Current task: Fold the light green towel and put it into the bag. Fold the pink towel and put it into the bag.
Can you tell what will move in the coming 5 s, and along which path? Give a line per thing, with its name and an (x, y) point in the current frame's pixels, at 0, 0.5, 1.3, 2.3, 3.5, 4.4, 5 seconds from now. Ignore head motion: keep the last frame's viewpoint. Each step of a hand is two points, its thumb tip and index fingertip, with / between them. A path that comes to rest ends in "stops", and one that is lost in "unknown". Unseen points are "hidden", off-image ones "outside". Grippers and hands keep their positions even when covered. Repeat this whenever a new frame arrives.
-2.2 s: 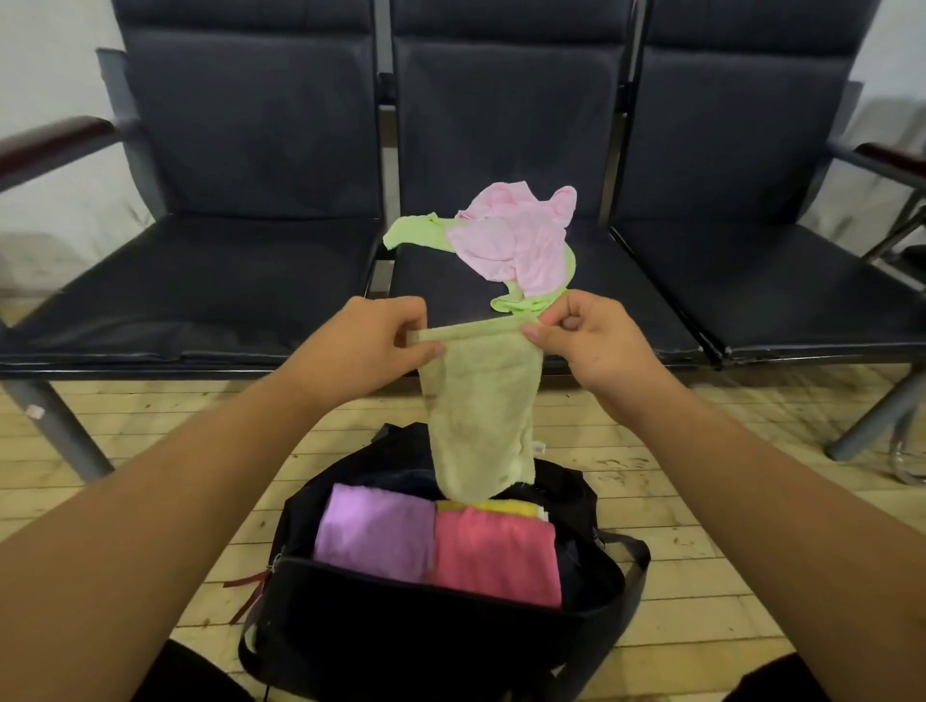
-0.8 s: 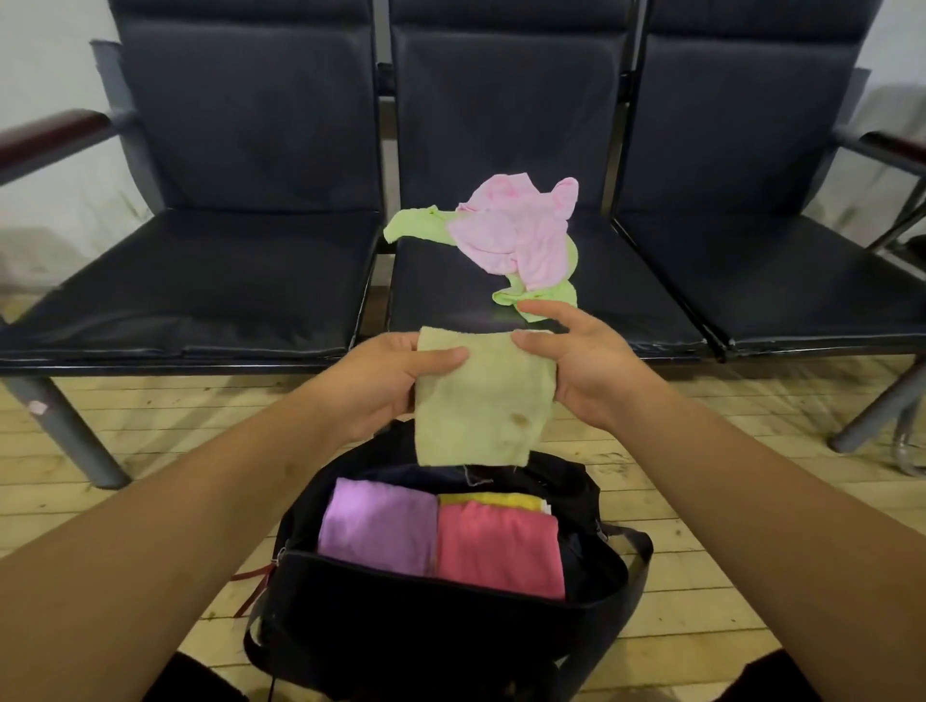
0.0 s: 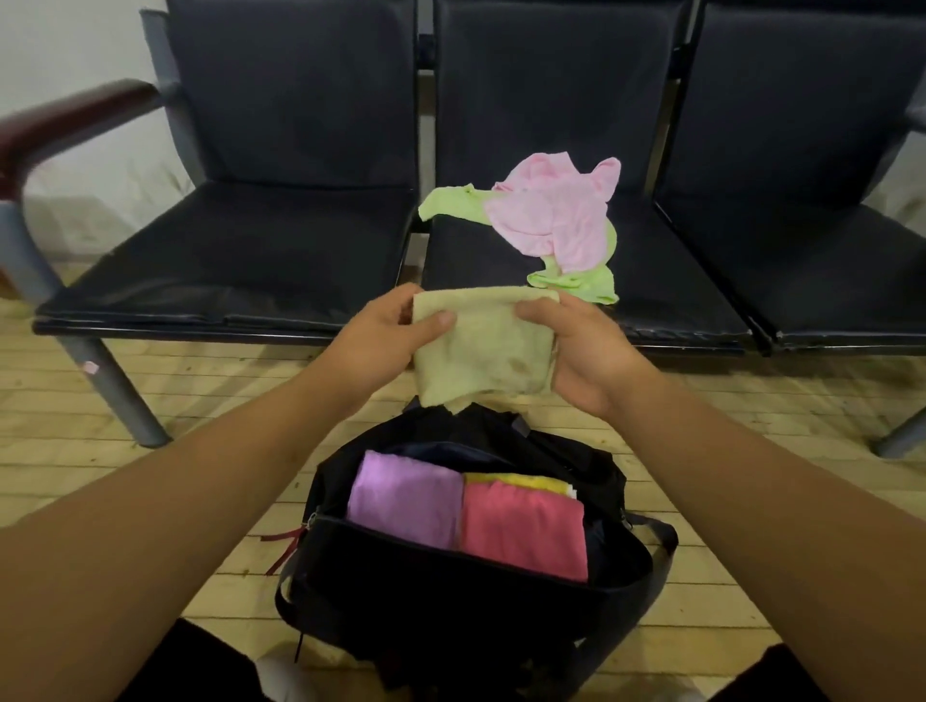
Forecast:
stained olive-green towel: (485, 344) (431, 459) (382, 508) (413, 496) (413, 496) (413, 496) hidden
light pink towel: (554, 211) (554, 211) (554, 211) (554, 211) (545, 250) (533, 222) (623, 136)
light green towel: (576, 279) (576, 279) (576, 279) (576, 279) (624, 286) hidden hidden
left hand: (452, 316)/(451, 319) (379, 477)/(367, 488) (344, 544)/(357, 541) (486, 305)/(486, 301) (524, 332)/(519, 327) (522, 260)/(496, 256) outside
right hand: (513, 310)/(502, 305) (447, 444)/(436, 437) (411, 528)/(411, 513) (538, 293)/(536, 301) (585, 327)/(573, 328) (566, 175)/(573, 202) outside

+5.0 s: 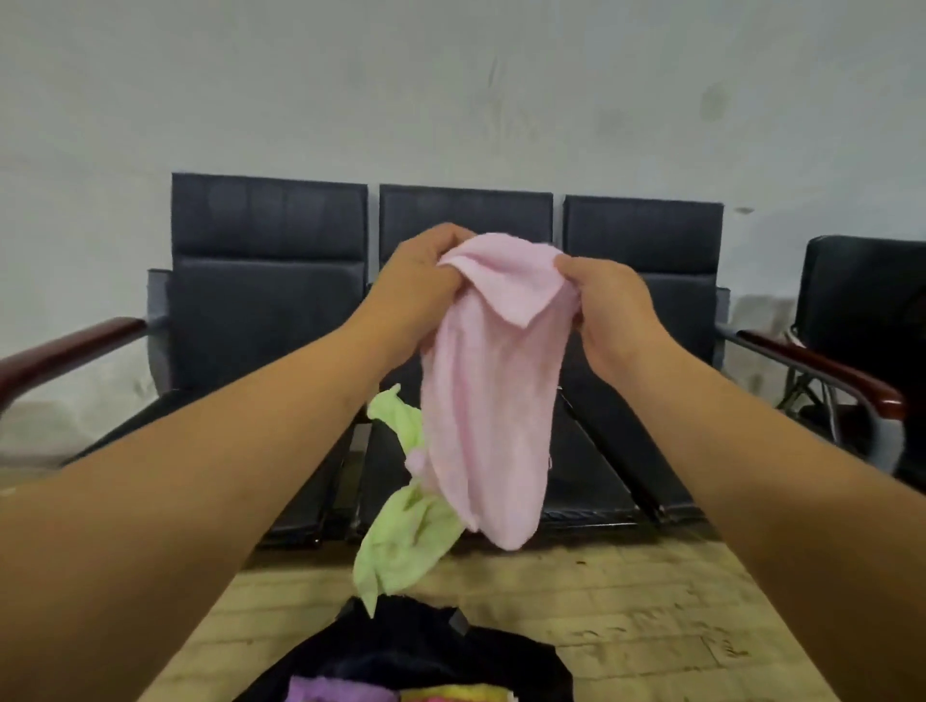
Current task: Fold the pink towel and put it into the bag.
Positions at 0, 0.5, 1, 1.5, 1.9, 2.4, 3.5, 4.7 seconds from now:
light pink towel: (492, 384) (460, 400) (451, 385) (541, 379) (460, 441) (507, 469) (482, 484) (441, 454)
left hand: (458, 268)/(488, 263) (466, 188)/(454, 251) (542, 201)/(520, 235) (383, 244)/(374, 273) (356, 168)/(364, 171) (457, 249)/(450, 261) (462, 340)/(414, 365) (368, 229)/(374, 200)
right hand: (554, 265)/(541, 267) (502, 324)/(509, 334) (564, 141)/(537, 176) (738, 140)/(715, 190) (659, 221)/(641, 234) (580, 237)/(556, 243) (543, 259)/(535, 277) (537, 236)/(530, 234)

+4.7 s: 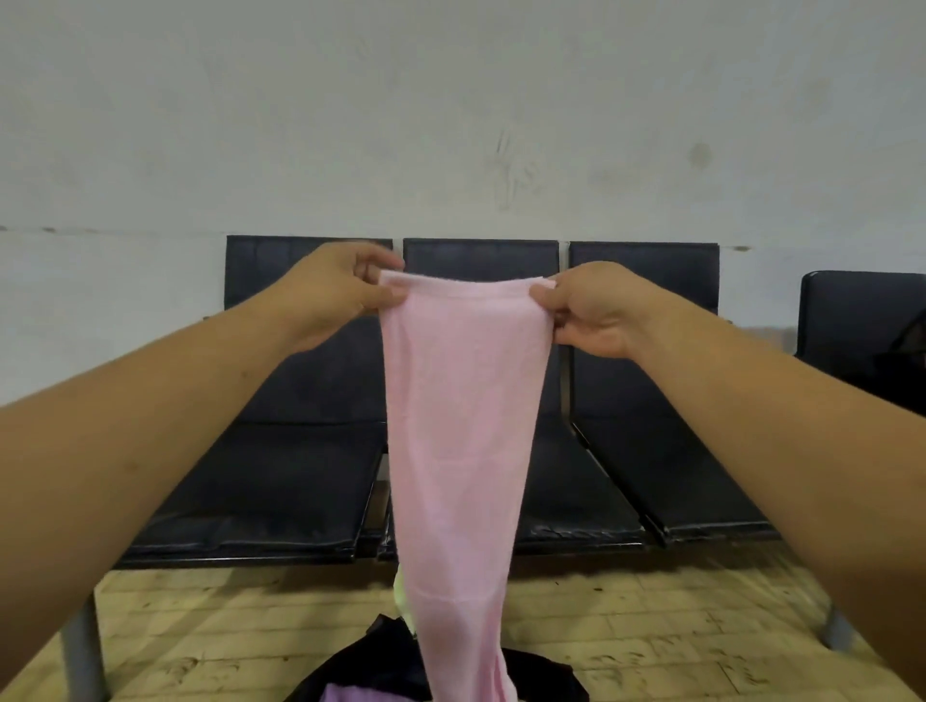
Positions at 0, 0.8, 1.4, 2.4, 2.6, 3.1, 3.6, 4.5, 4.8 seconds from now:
light pink towel: (460, 470) (468, 545) (458, 590) (464, 564) (464, 577) (483, 559) (445, 570) (467, 564) (478, 533)
left hand: (403, 296)/(408, 273) (437, 398)/(463, 411) (417, 449)/(469, 488) (412, 454)/(426, 452) (426, 453)/(457, 476) (443, 468)/(456, 475) (422, 462)/(432, 469) (433, 472)/(446, 477) (429, 474)/(432, 468)
right hand: (531, 295)/(527, 291) (510, 394)/(497, 397) (478, 476)/(469, 478) (492, 472)/(469, 475) (499, 459)/(479, 467) (521, 461)/(492, 488) (492, 493)/(475, 489) (518, 478)/(507, 479) (518, 468)/(512, 462)

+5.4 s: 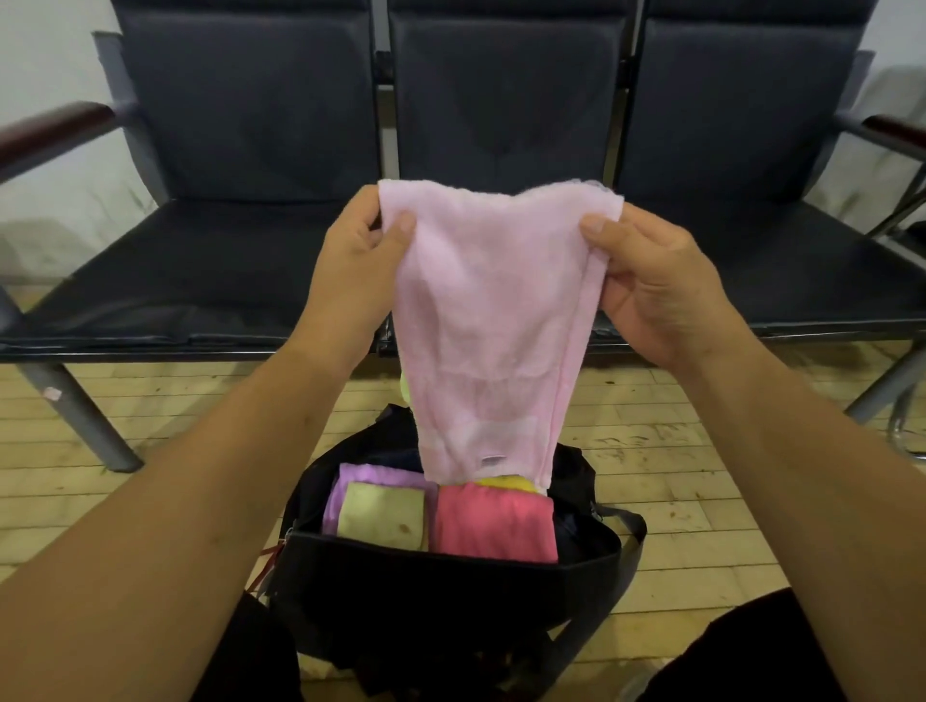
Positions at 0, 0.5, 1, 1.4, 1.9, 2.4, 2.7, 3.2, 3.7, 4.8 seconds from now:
light pink towel: (492, 330) (535, 363) (509, 366) (526, 351) (496, 332) (499, 346) (504, 338) (499, 315) (497, 346) (510, 482)
left hand: (407, 214)/(419, 192) (510, 342)/(532, 329) (454, 265)/(470, 270) (477, 301)/(494, 305) (451, 276)/(463, 272) (433, 269)/(452, 282) (447, 306)/(447, 259) (436, 259)/(432, 255) (413, 241)/(419, 242) (462, 560)/(450, 538)
right hand: (578, 227)/(559, 206) (588, 234)/(581, 202) (552, 262)/(531, 294) (561, 269)/(553, 245) (565, 274)/(551, 248) (556, 276)/(549, 263) (565, 308)/(560, 278) (576, 278)/(568, 267) (575, 256)/(502, 293) (527, 467)/(516, 450)

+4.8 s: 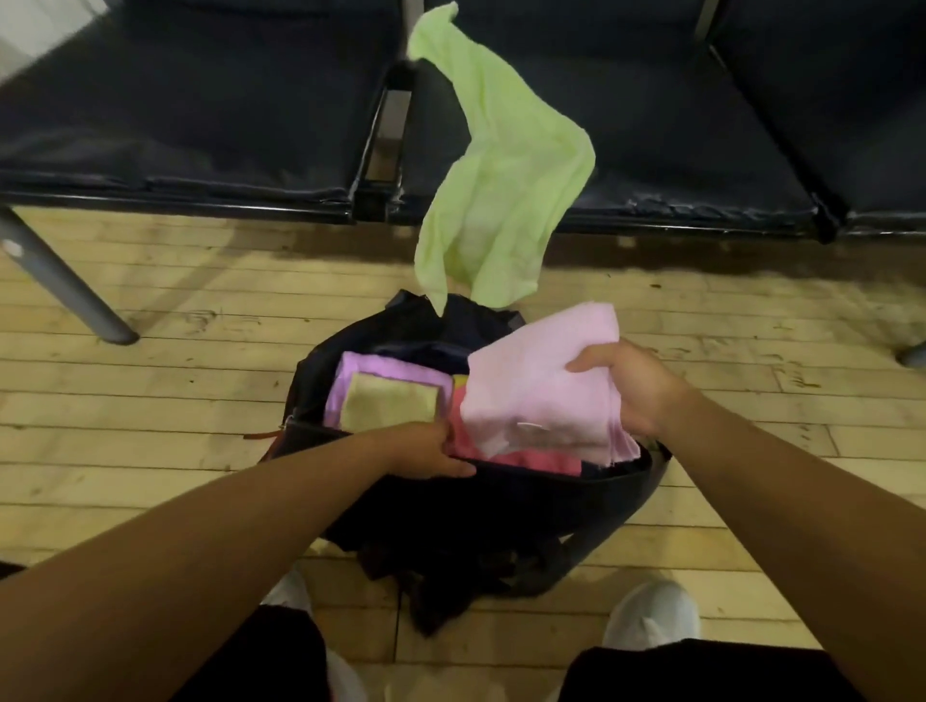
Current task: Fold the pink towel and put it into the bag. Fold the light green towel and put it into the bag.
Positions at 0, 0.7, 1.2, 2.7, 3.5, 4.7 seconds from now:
light pink towel: (543, 388) (483, 419) (514, 443) (507, 434) (507, 434) hidden
light green towel: (503, 171) (503, 171) (503, 171) (503, 171) (513, 180) outside
left hand: (476, 466)/(463, 440) (458, 517)/(458, 514) (479, 507)/(478, 503) (477, 270)/(479, 281) (446, 181)/(459, 185) unknown
right hand: (566, 371)/(552, 350) (526, 414)/(515, 397) (563, 432)/(553, 421) (555, 275)/(558, 292) (599, 185)/(585, 196) unknown

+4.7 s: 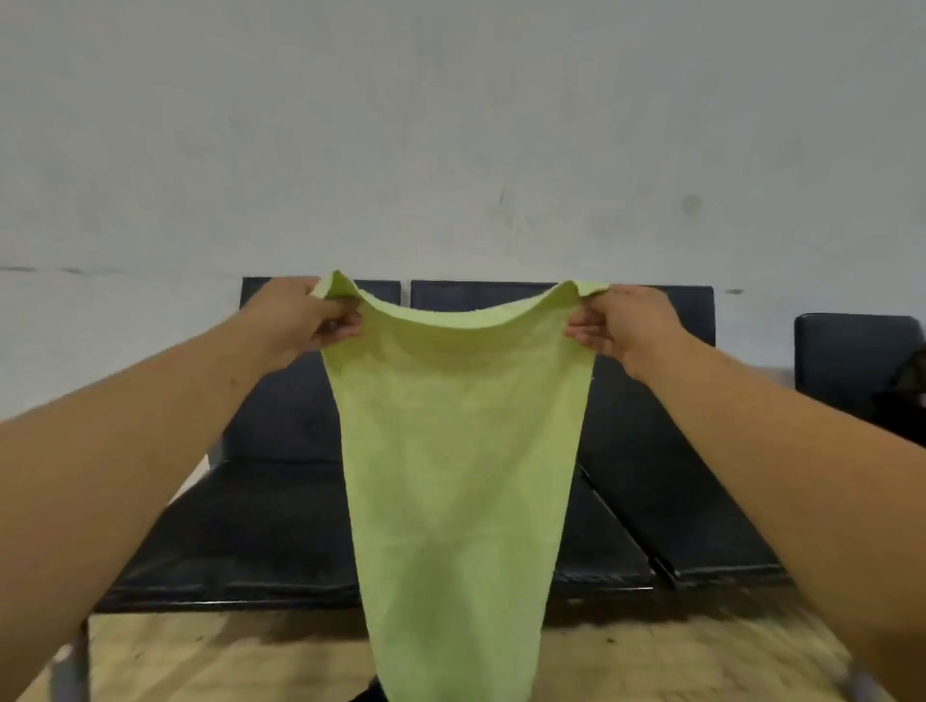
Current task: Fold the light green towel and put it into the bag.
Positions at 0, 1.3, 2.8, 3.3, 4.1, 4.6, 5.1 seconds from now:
light green towel: (460, 485) (464, 580) (469, 515) (470, 485) (483, 639) (478, 628) (470, 615)
left hand: (354, 304)/(353, 307) (462, 412)/(472, 406) (439, 333)/(408, 350) (437, 336)/(421, 328) (439, 494)/(475, 498) (475, 551)/(481, 555) (434, 512)/(448, 510)
right hand: (583, 301)/(582, 302) (479, 402)/(469, 418) (531, 336)/(521, 336) (527, 336)/(506, 328) (514, 491)/(474, 546) (492, 505)/(474, 512) (495, 522)/(463, 538)

